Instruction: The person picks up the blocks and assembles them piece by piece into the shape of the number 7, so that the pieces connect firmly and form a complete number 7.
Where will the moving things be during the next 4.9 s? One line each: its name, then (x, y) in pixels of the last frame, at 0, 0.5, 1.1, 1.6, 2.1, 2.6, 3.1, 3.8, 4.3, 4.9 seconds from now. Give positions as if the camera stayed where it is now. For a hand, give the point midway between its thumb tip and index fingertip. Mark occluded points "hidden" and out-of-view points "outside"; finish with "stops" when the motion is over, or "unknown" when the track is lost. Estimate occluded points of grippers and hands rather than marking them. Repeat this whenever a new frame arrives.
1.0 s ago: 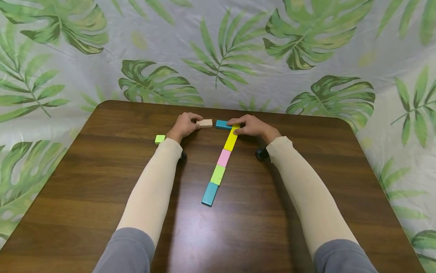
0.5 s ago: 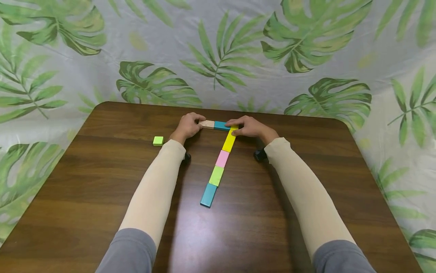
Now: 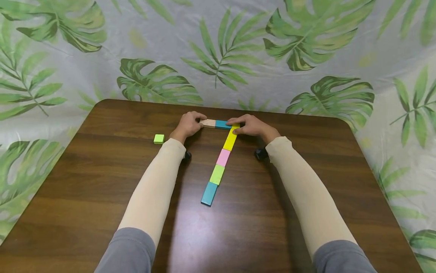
small lime green cube: (159, 139) (159, 139) (159, 139) (159, 139) (160, 138) (160, 138) (162, 135) (170, 131) (180, 128) (190, 124)
left hand: (207, 121) (208, 121) (198, 115) (167, 127) (164, 138) (164, 137) (166, 134) (175, 131) (183, 127) (192, 122)

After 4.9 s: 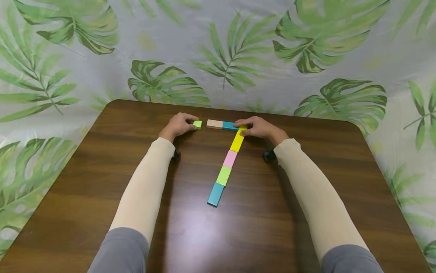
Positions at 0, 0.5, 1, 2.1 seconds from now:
right hand: (239, 130) (240, 130) (240, 130) (272, 135)

